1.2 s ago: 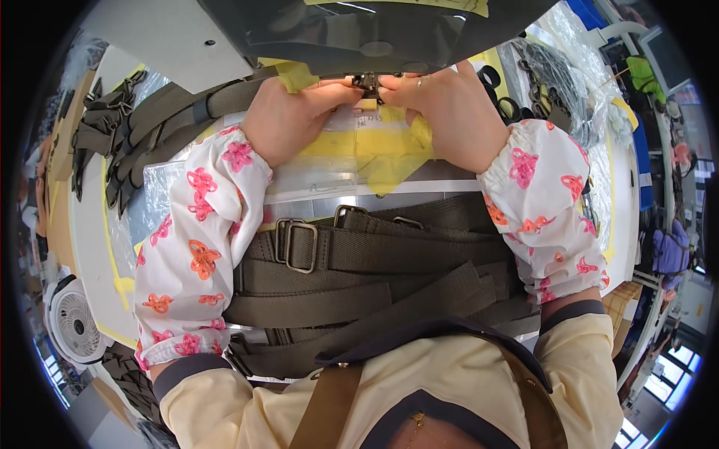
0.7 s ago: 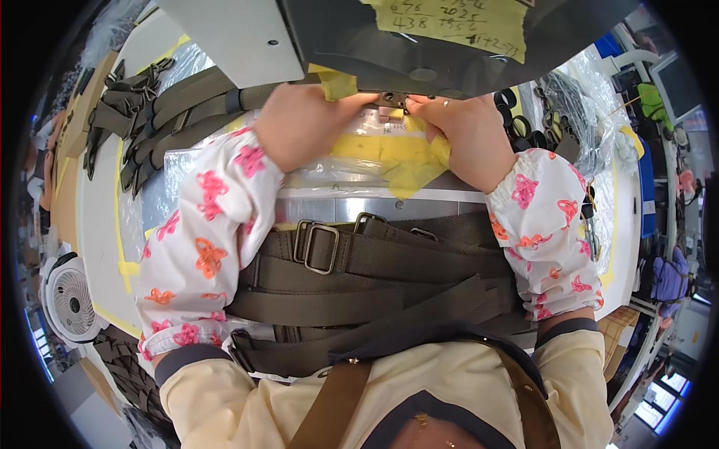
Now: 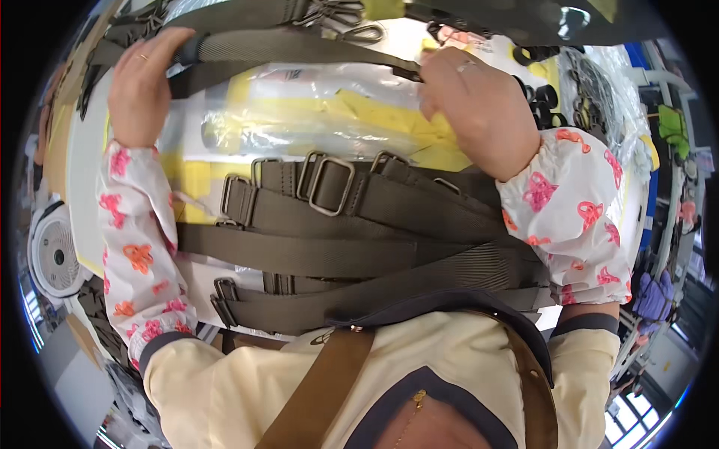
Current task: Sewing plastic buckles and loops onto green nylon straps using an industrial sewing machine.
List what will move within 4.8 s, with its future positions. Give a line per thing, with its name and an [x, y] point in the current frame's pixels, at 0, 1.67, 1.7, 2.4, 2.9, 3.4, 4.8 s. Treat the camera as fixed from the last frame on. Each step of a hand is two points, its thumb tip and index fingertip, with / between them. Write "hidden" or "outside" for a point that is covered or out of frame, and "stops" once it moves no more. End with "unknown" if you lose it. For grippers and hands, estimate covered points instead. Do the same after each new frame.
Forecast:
green nylon strap with slider: [281, 47] [223, 43] stops
green nylon strap with slider: hidden [407, 116] [405, 118] [412, 120] [405, 110] [418, 134] [389, 141]
black keeper loop: hidden hidden hidden [522, 113] [503, 130] [492, 145] [357, 136]
left hand: [153, 58]/[186, 25] [424, 138]/[438, 104] [422, 140]/[440, 106] [423, 141]/[432, 110] [421, 133]/[430, 98] [412, 150]/[429, 137] [266, 128]/[285, 83]
right hand: [429, 94]/[433, 83] [540, 85]/[554, 89] [539, 90]/[557, 94] [539, 127]/[532, 122] [511, 142]/[517, 126] [511, 141]/[490, 123] [468, 164]/[472, 142]

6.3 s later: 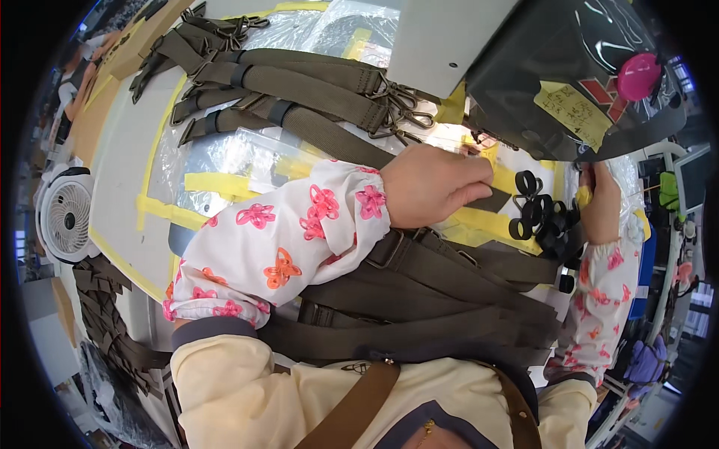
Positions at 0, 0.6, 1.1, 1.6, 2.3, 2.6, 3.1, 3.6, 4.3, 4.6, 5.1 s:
green nylon strap with slider: [343, 144] [337, 150] [357, 153] [351, 156] [343, 160] [345, 159] [409, 151] [421, 124] [413, 133] [400, 131] [360, 126]
black keeper loop: [279, 112] [278, 116] [301, 125] [317, 132] [314, 146] [317, 146] [318, 126] [336, 119] [319, 125] [306, 122] [304, 116]
metal snap hook: hidden [476, 220] [489, 224] [468, 204] [466, 209] [464, 210] [502, 230] [489, 178] [490, 168] [469, 171] hidden
left hand: [480, 196]/[476, 184] [466, 176]/[474, 148] [474, 216]/[470, 192] [467, 183]/[463, 176] [462, 185]/[456, 181] [463, 187]/[450, 189] [447, 218]/[449, 206] [430, 169]/[452, 154] [443, 181]/[458, 165] [437, 182]/[450, 169] [435, 171]/[456, 159]
right hand: [584, 172]/[586, 166] [461, 211]/[474, 197] [494, 182]/[477, 198] [481, 180]/[466, 203] [482, 179]/[466, 200] [478, 184]/[473, 197] [508, 162]/[480, 170] [475, 176]/[495, 158] [478, 177]/[485, 146] [475, 182]/[473, 160] [483, 188]/[472, 163]

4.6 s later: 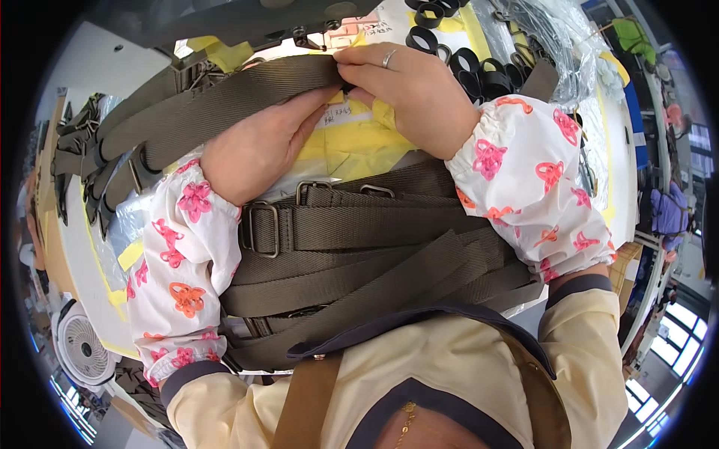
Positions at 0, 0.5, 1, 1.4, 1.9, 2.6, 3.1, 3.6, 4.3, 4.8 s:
green nylon strap with slider: [242, 95] [195, 123] [189, 116] [187, 109] [183, 108] [184, 99] [186, 89] [189, 103] hidden hidden
black keeper loop: [144, 163] [140, 159] [138, 148] [139, 139] [137, 138] [139, 128] [140, 115] [139, 133] hidden hidden
left hand: [317, 119]/[329, 95] [303, 110]/[318, 82] [301, 106]/[332, 82] [298, 98]/[320, 77] [285, 96]/[316, 74] [293, 84]/[312, 66] [278, 77]/[298, 59] [299, 93]/[319, 76] [259, 86]/[274, 75] [237, 62]/[249, 52]
right hand: [365, 92]/[343, 70] [377, 95]/[346, 75] [375, 96]/[355, 75] [376, 93]/[358, 76] [386, 94]/[357, 75] [383, 83]/[357, 64] [374, 67]/[360, 56] [375, 91]/[360, 77] [301, 80]/[299, 84] [362, 67]/[359, 71]

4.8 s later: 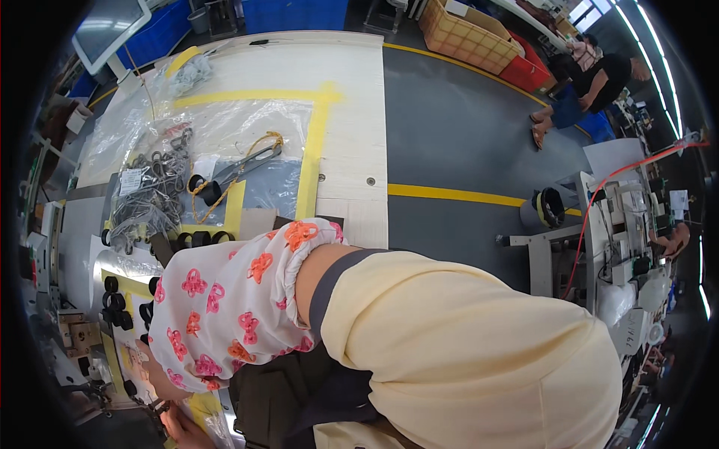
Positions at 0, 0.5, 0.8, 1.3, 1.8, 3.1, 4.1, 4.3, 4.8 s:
left hand: [175, 410]/[169, 400] outside outside outside outside/[159, 446] outside [226, 405]/[207, 406] [221, 405]/[204, 403] [215, 409]/[204, 404]
right hand: [178, 351]/[181, 350] [184, 330]/[188, 329] [181, 349]/[183, 346] [220, 440]/[213, 441] [234, 426]/[222, 428] [238, 416]/[229, 404] [206, 172]/[202, 165] [182, 168]/[179, 164] [168, 360]/[158, 369]

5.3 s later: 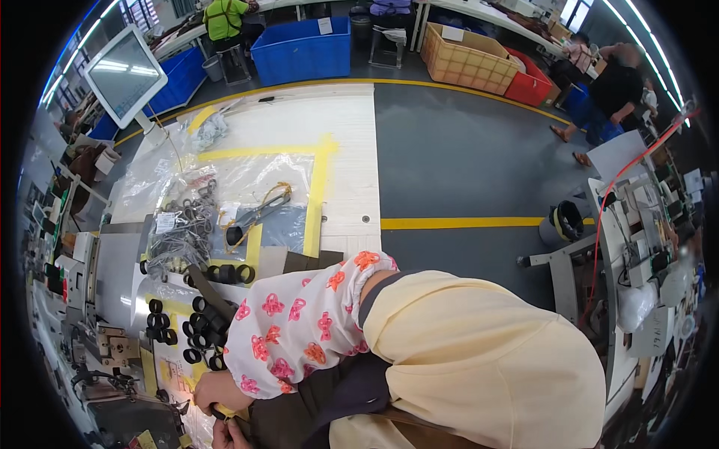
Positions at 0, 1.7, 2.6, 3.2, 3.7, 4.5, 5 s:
green nylon strap with slider: [225, 415] hidden hidden [218, 436] [222, 433] outside outside
left hand: [228, 418]/[224, 415] [214, 432]/[207, 429] [225, 427]/[215, 426] [227, 432]/[217, 429] outside [239, 423]/[225, 416] [226, 407]/[222, 404]
right hand: [221, 411]/[213, 412] [212, 413]/[214, 407] [215, 418]/[211, 410] [222, 429]/[220, 422] [224, 423]/[234, 414] [197, 327]/[189, 329] [187, 239]/[182, 237]

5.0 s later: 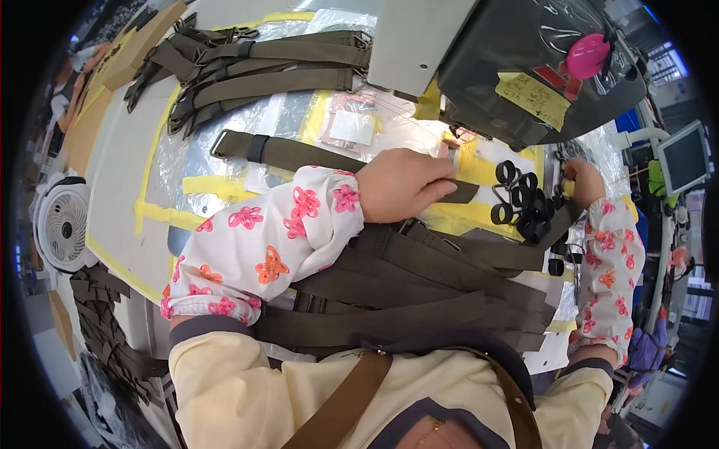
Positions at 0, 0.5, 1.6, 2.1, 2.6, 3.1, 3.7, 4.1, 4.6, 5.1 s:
green nylon strap with slider: [326, 162] [326, 159] [324, 168] [319, 180] [407, 217] [377, 175] [402, 120] [405, 127] [386, 131] [360, 127]
black keeper loop: [257, 148] [261, 145] [279, 167] [283, 179] [273, 171] [293, 178] [317, 132] [324, 129] [302, 126] [305, 117]
metal snap hook: hidden [460, 187] [452, 193] [457, 217] [443, 195] [475, 213] [464, 169] [476, 161] hidden hidden
left hand: [446, 191]/[444, 181] [441, 165]/[437, 161] [440, 176]/[439, 166] [432, 196]/[447, 177] [443, 177]/[433, 180] [463, 245]/[482, 232] [423, 161]/[440, 151] [420, 167]/[439, 153] [425, 172]/[442, 156] [419, 171]/[441, 157]
right hand: [567, 178]/[569, 173] [471, 178]/[469, 163] [455, 170]/[448, 197] [464, 169]/[442, 186] [454, 177]/[453, 185] [477, 154]/[459, 165] [465, 162]/[467, 144] [466, 164]/[474, 142] [456, 172]/[456, 150] [460, 179]/[456, 156]

